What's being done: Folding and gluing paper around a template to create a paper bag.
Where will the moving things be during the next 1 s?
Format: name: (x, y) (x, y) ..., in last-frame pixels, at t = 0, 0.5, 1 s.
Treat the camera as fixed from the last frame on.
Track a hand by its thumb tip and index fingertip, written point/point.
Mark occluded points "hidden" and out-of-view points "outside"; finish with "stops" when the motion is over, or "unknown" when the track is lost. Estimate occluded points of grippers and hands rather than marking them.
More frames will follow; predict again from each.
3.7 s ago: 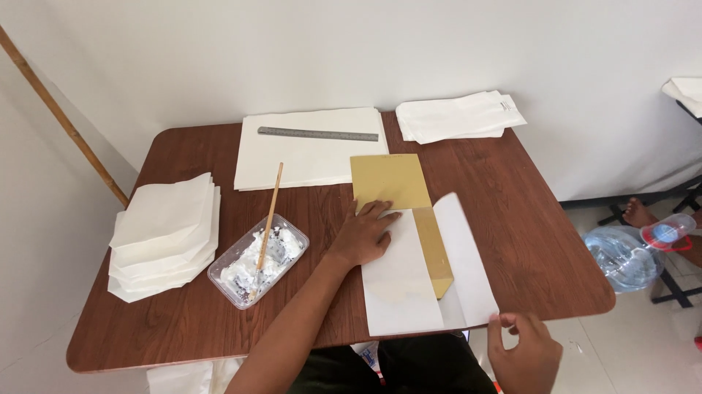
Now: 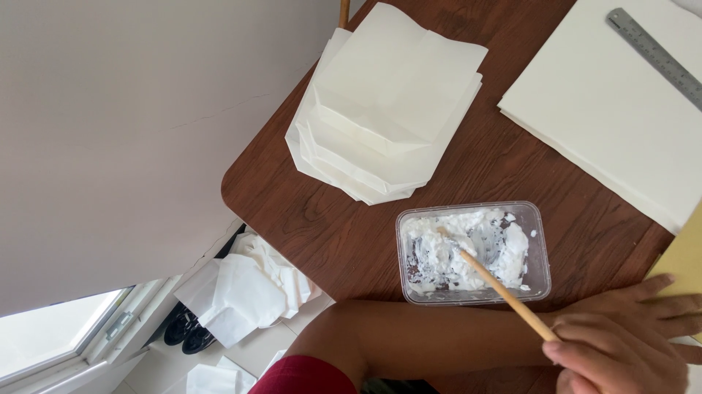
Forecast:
wooden-handled glue brush: (513, 301) (651, 361) outside
left hand: (671, 373)/outside (666, 387)/(701, 354) outside

